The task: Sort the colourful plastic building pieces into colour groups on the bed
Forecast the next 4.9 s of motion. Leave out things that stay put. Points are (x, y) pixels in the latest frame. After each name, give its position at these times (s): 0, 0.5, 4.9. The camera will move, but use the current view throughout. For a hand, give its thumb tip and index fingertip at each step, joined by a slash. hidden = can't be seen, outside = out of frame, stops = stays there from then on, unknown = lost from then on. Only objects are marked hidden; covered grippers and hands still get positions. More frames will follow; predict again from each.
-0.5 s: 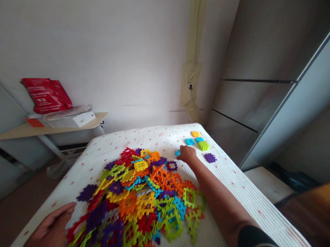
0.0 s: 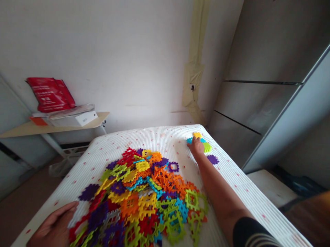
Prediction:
right hand: (189, 143)/(193, 140) (189, 144)/(193, 142) (217, 162)/(208, 154)

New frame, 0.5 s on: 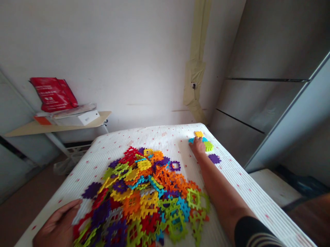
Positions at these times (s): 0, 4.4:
right hand: (191, 143)/(194, 141) (219, 161)/(209, 154)

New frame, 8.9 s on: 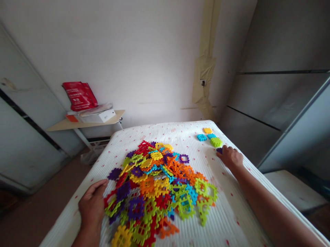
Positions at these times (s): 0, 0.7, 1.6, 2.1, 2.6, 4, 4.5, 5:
yellow square piece: hidden hidden hidden (168, 147) hidden (208, 128) (206, 129) (205, 129)
right hand: (218, 152)/(224, 151) (218, 152)/(223, 151) (218, 151)/(224, 149) (181, 150)/(172, 145) unknown

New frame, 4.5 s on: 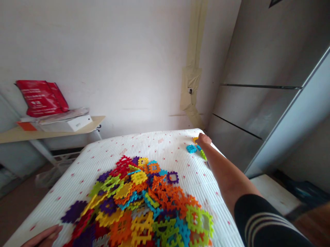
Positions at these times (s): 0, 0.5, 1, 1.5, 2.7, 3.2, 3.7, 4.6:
yellow square frame piece: (143, 162) (143, 162) (143, 162) hidden (165, 158) (186, 140) stops
right hand: (196, 141)/(200, 137) (196, 143)/(198, 139) (150, 155)/(152, 151) (142, 162)/(145, 157) (170, 161)/(161, 157) (189, 143)/(183, 138) (183, 142)/(182, 139) (148, 182)/(137, 171)

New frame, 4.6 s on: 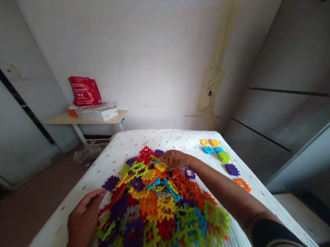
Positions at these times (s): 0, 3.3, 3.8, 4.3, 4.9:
orange window grid piece: (168, 161) (188, 156) (244, 182) (242, 183) (241, 182)
right hand: (169, 172)/(160, 161) (193, 165)/(187, 152) (255, 191)/(242, 176) (246, 186)/(242, 175) (238, 184)/(243, 182)

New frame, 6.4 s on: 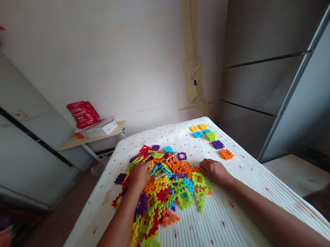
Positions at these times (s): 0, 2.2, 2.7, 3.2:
right hand: (200, 167)/(202, 171) (205, 128)/(200, 124) (204, 128)/(199, 124) (196, 147)/(190, 148)

